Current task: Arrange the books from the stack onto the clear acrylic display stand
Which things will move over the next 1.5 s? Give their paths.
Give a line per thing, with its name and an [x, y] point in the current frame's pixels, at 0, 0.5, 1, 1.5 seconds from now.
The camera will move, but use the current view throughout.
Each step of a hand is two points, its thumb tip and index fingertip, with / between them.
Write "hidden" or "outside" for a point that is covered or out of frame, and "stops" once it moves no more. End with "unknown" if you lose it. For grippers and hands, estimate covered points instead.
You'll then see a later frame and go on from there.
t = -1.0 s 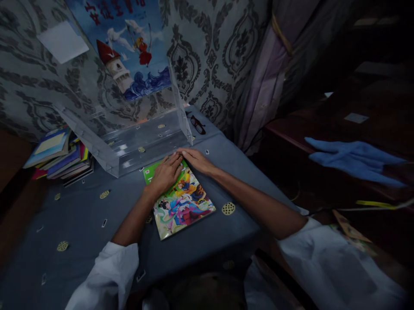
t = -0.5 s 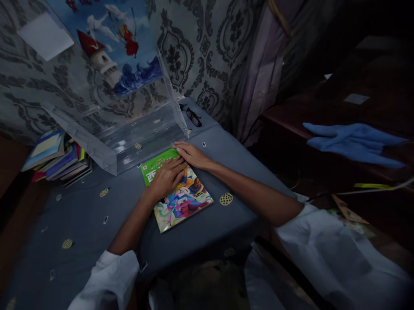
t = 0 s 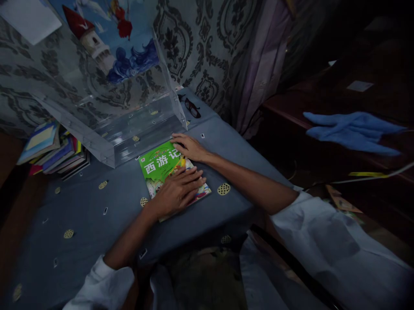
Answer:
left hand: [197, 190]/[207, 181] [200, 189]/[202, 174] [183, 188]/[166, 174] [213, 213]/[209, 187]

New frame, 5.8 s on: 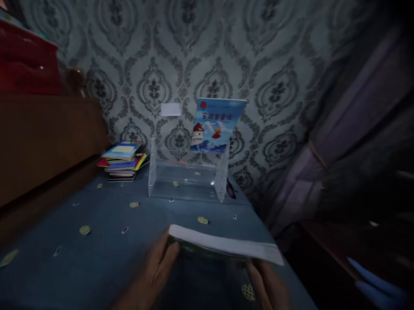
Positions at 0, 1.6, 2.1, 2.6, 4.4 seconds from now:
green illustrated book with white Chinese title: [221, 251] [217, 135] [211, 144] stops

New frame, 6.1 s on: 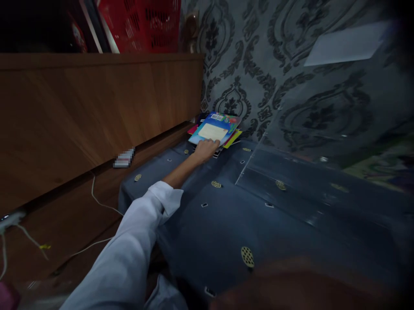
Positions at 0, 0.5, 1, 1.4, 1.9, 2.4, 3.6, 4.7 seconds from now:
blue book with cream text panel and barcode: [215, 130] [207, 157] [198, 188] [225, 221] [312, 260] [332, 276] [334, 283] [330, 278]
left hand: [212, 147]/[216, 143] [196, 178]/[205, 174] [172, 206]/[188, 202] [179, 231]/[200, 234] [228, 230]/[250, 232] [317, 296]/[334, 275] [324, 295]/[333, 277] [324, 293]/[330, 276]

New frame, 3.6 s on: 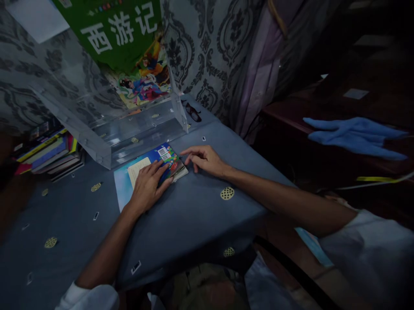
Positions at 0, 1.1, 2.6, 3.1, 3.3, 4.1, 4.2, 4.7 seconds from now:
left hand: [171, 177]/[170, 165] [170, 177]/[169, 165] [170, 176]/[170, 164] [168, 176]/[169, 164] [168, 175]/[169, 165] [172, 179]/[170, 165] [172, 179]/[170, 165] [140, 171]/[136, 161]
right hand: [190, 159]/[178, 156] [192, 170]/[181, 163] [193, 173]/[184, 178] [193, 170]/[178, 160] [194, 171]/[178, 162] [194, 166]/[184, 169] [192, 168]/[180, 170] [186, 183]/[186, 183]

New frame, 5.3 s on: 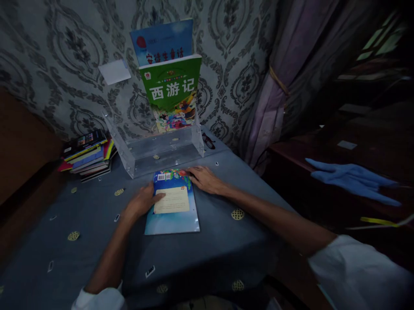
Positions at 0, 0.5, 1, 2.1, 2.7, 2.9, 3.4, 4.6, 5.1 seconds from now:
blue book with cream text panel and barcode: [172, 201] [176, 194] [175, 195] [176, 194] [177, 195] [177, 195] [178, 191] stops
left hand: [162, 192]/[155, 188] [162, 185]/[155, 177] [178, 174]/[182, 167] [182, 171]/[186, 167] [183, 171]/[187, 168] [185, 175]/[190, 172] [199, 216]/[200, 198] [198, 211]/[204, 206] [200, 213]/[204, 205]
right hand: [189, 176]/[184, 173] [185, 171]/[178, 166] [185, 170]/[179, 164] [198, 185]/[189, 182] [205, 200]/[195, 198] [205, 200]/[195, 198] [207, 201]/[197, 200] [212, 200]/[200, 198] [210, 207]/[199, 206]

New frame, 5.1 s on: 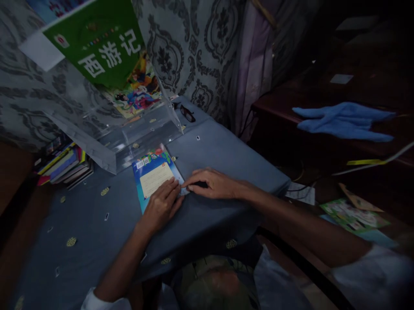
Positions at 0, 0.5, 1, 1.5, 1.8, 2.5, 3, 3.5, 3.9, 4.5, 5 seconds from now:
left hand: [181, 196]/[185, 186] [170, 168]/[172, 160] [166, 153]/[169, 148] [165, 152]/[168, 148] [160, 157]/[163, 149] [141, 170]/[142, 162] [141, 170]/[142, 162] [141, 169]/[142, 162] [139, 170]/[141, 164] [139, 191]/[143, 181] [142, 232]/[145, 213]
right hand: [189, 188]/[179, 189] [189, 188]/[180, 190] [189, 188]/[180, 190] [187, 186]/[180, 188] [185, 187]/[179, 190] [177, 177]/[171, 178] [150, 169]/[143, 163] [159, 158]/[155, 154] stops

